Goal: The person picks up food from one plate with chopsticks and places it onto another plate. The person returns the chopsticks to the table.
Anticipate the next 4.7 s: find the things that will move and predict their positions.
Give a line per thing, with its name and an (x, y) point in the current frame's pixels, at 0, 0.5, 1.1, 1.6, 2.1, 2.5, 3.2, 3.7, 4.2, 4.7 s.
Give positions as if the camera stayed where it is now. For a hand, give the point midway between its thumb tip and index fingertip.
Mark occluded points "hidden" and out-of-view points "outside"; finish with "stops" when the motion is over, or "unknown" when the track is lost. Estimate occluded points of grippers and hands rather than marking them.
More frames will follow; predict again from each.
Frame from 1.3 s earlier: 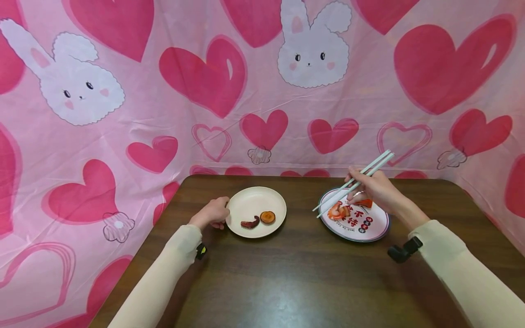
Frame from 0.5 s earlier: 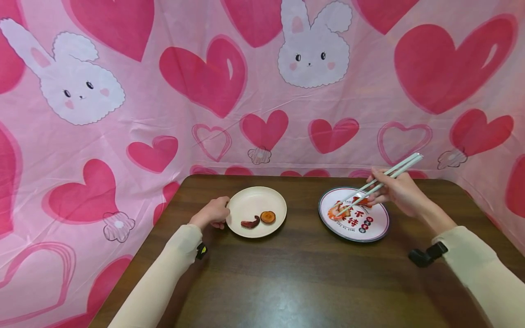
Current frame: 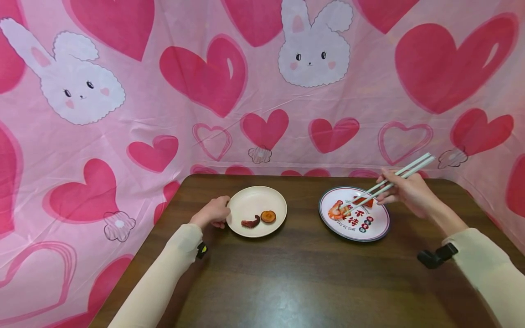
pale green chopsticks: (390, 180) (402, 182) (408, 181) (410, 183) (411, 184) (410, 184) (411, 184) (402, 188) stops
right hand: (385, 178) (394, 178) (400, 175) (402, 177) (403, 177) (403, 177) (406, 177) (398, 182) stops

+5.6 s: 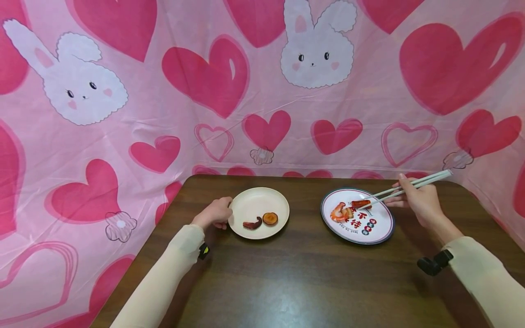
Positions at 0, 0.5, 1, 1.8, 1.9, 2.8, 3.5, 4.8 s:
pale green chopsticks: (404, 189) (406, 189) (409, 188) (402, 187) (400, 187) (386, 184) (367, 187) (337, 185)
red rectangular meat piece: (362, 205) (362, 209) (365, 210) (364, 214) (363, 214) (352, 216) (337, 217) (311, 214)
right hand: (400, 182) (403, 182) (405, 181) (400, 181) (398, 180) (382, 180) (363, 180) (335, 178)

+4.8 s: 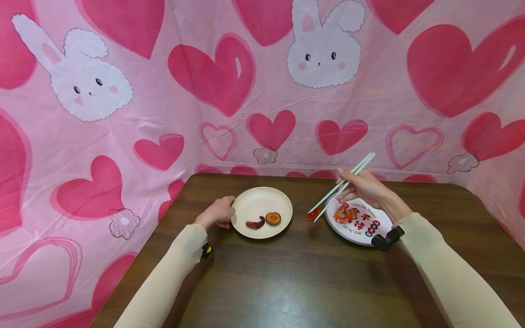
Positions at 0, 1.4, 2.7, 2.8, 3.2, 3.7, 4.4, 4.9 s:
pale green chopsticks: (342, 186) (316, 182) (303, 183) (302, 183) (298, 184) stops
red rectangular meat piece: (315, 214) (286, 208) (275, 206) stops
right hand: (340, 178) (312, 175) (300, 176) (299, 176) (296, 176) stops

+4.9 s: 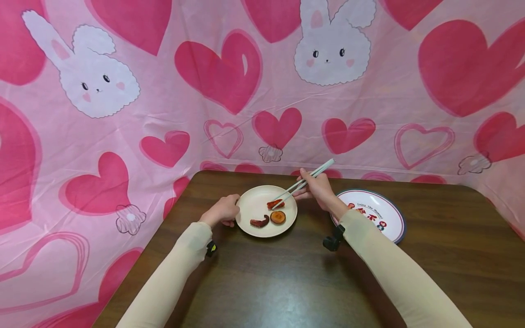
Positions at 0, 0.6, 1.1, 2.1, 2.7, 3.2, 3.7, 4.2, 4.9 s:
pale green chopsticks: (302, 182) (307, 181) (316, 180) (338, 185) (359, 188) (378, 192) (392, 196) (404, 197) (411, 197)
right hand: (300, 175) (305, 172) (315, 171) (336, 177) (358, 181) (376, 184) (389, 188) (400, 190) (409, 190)

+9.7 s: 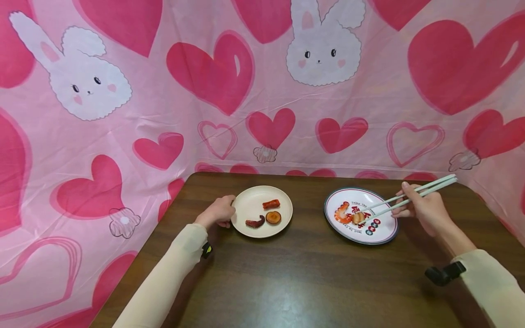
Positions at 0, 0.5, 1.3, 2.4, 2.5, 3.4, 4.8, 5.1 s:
pale green chopsticks: (409, 195) (407, 194) (402, 193) (387, 187) (385, 186) (367, 184) (342, 181) (338, 181)
tan striped pork belly piece: (358, 218) (359, 220) (359, 219) (346, 218) (345, 217) (330, 212) (310, 209) (305, 209)
right hand: (403, 191) (399, 193) (395, 190) (382, 183) (380, 182) (363, 176) (341, 174) (336, 173)

